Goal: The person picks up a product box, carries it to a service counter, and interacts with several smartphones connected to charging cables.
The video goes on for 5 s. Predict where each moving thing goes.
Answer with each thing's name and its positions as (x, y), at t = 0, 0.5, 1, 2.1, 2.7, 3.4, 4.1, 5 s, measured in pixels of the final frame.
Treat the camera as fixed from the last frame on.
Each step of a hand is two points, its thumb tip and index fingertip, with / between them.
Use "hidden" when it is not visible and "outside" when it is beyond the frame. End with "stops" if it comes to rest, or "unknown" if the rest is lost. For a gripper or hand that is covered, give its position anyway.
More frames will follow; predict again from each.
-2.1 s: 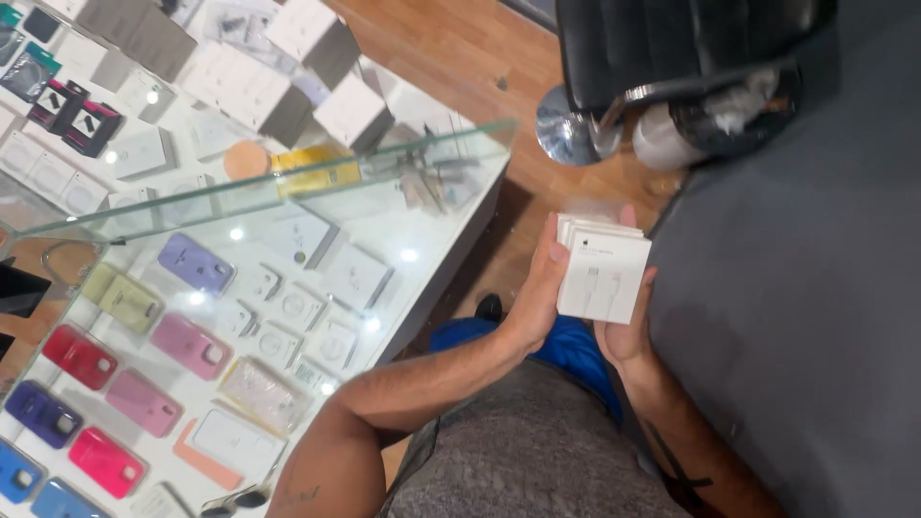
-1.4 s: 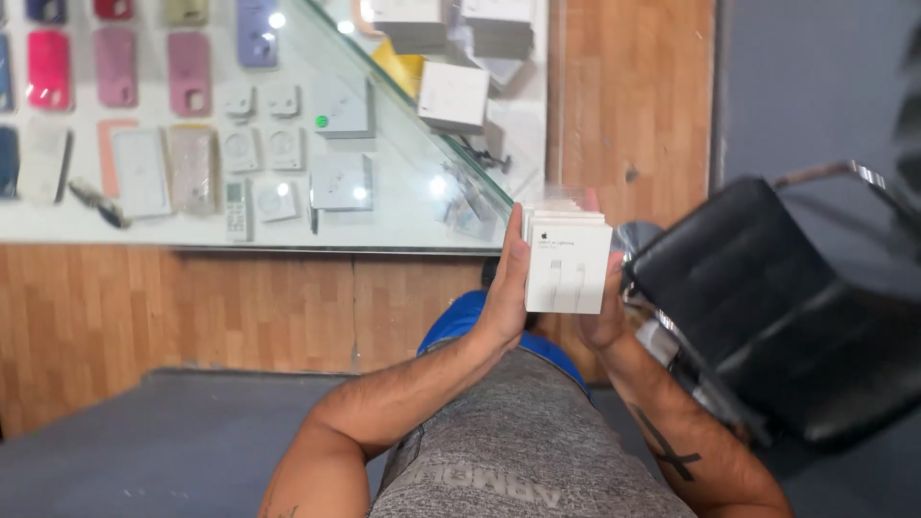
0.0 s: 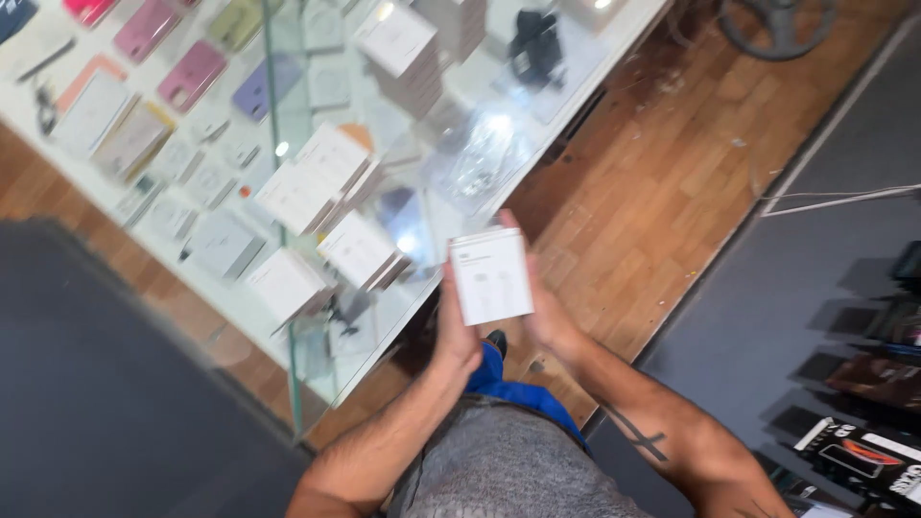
stack of white cable boxes: (492, 275) (423, 206) (397, 239) (401, 219) (420, 182) (491, 123) (472, 129) (533, 71)
left hand: (444, 259)/(464, 238) (393, 202)/(410, 176) (387, 269)/(374, 247) (374, 242)/(373, 229) (397, 183)/(387, 169) (471, 115)/(458, 109) (476, 129)/(446, 127) (547, 37)/(503, 62)
right hand: (532, 254)/(504, 217) (469, 147)/(436, 142) (481, 91)/(443, 110) (496, 69)/(461, 87) (453, 121)/(416, 115) (521, 77)/(486, 75) (512, 79)/(475, 76) (566, 35)/(538, 25)

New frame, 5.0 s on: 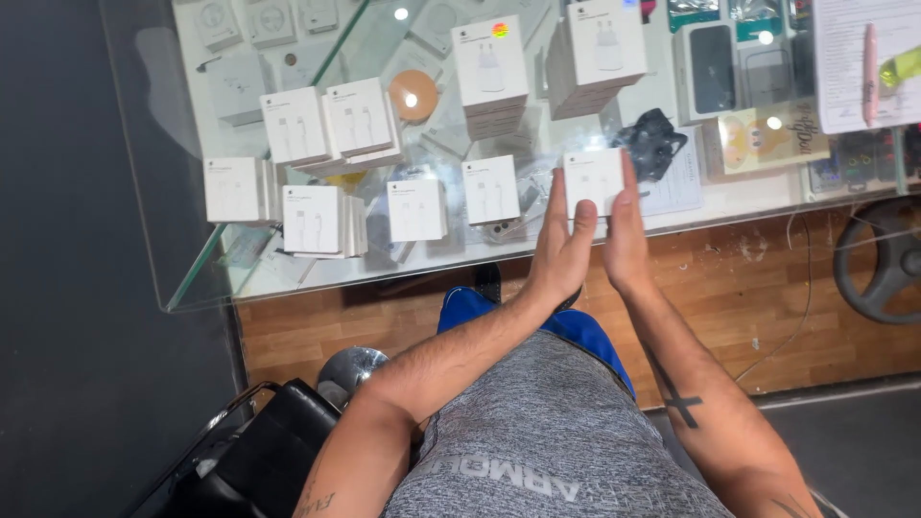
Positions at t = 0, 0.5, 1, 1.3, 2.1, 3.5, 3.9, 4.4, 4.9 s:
stack of white cable boxes: (593, 181) (570, 183) (570, 183) (570, 183) (570, 183) hidden hidden hidden hidden
left hand: (588, 197)/(558, 161) (584, 225)/(542, 177) (889, 369)/outside outside outside outside outside outside outside
right hand: (630, 193)/(625, 151) (619, 191)/(620, 156) (777, 278)/(735, 258) outside/(875, 296) outside outside outside outside outside

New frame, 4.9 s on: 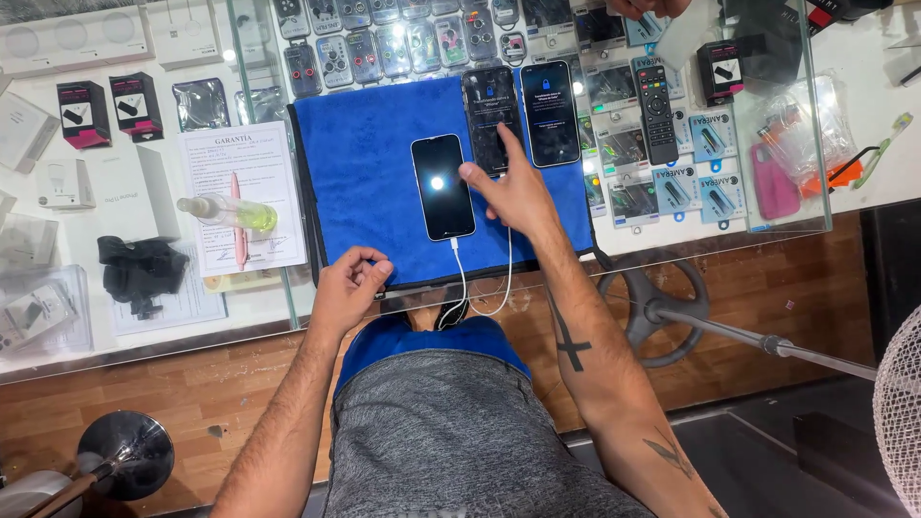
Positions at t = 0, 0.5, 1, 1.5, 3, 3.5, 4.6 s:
right hand: (462, 170)/(500, 132) (480, 182)/(507, 151) (477, 184)/(504, 153) (477, 184)/(505, 156) (505, 158)/(512, 192) (502, 160)/(510, 194) (517, 154)/(518, 195)

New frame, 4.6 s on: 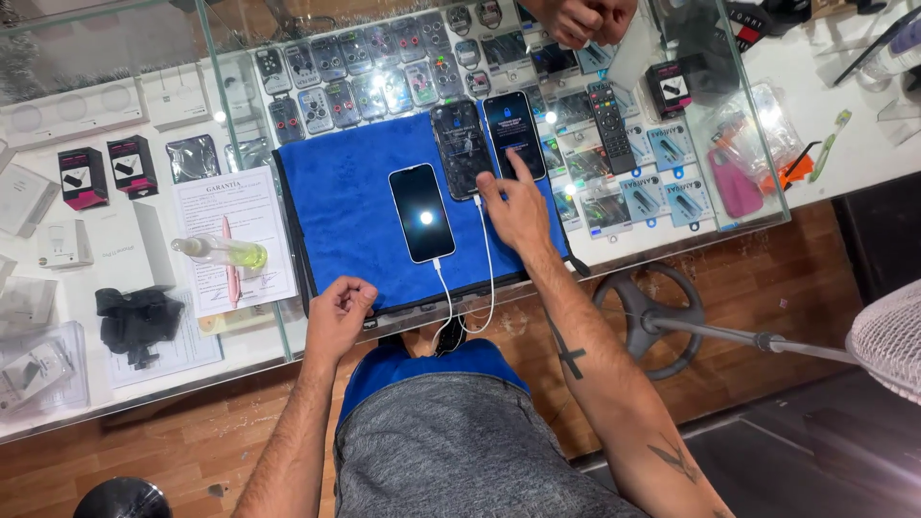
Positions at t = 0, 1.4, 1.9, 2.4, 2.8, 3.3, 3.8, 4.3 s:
left hand: (375, 286)/(371, 293) (330, 423)/(333, 427) outside outside outside outside outside outside
right hand: (480, 173)/(488, 212) (448, 210)/(467, 187) (355, 259)/(368, 263) outside outside outside outside outside

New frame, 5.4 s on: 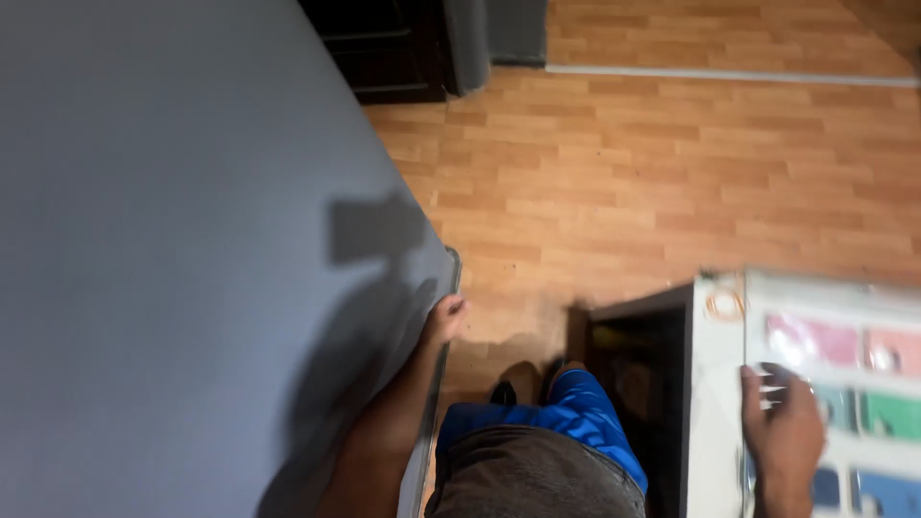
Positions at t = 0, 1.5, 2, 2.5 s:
left hand: (466, 304)/(464, 302) (320, 81)/(317, 94) (314, 169)/(329, 159) (76, 204)/(89, 206)

